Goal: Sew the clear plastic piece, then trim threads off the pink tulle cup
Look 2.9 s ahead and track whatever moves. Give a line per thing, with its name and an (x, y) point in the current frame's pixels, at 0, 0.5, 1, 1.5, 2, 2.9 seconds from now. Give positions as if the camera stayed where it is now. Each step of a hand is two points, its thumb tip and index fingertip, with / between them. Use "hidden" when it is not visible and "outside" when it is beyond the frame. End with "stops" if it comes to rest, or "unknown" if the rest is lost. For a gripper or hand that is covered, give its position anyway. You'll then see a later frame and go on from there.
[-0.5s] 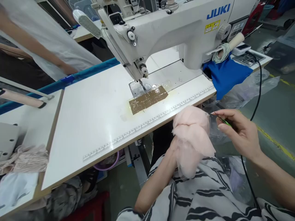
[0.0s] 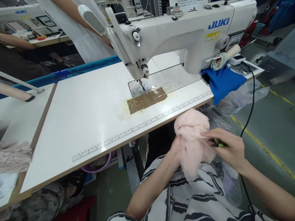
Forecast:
pink tulle cup: hidden (195, 154) (192, 154) (190, 153) stops
green-handled thread snips: (218, 143) (220, 119) (214, 127) (215, 144) (212, 160) (213, 143)
right hand: (206, 139)/(203, 135) (209, 123)/(210, 126) (201, 128)/(201, 130) (206, 149)/(204, 143) (210, 154)/(202, 156) (205, 145)/(207, 147)

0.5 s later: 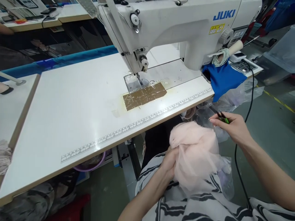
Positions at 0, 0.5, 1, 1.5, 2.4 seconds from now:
pink tulle cup: (195, 152) (193, 152) (190, 151) stops
green-handled thread snips: (222, 117) (218, 125) (218, 142) (215, 159) (216, 141)
right hand: (211, 121)/(211, 123) (204, 126)/(204, 128) (208, 148)/(207, 141) (212, 153)/(205, 155) (207, 144)/(209, 146)

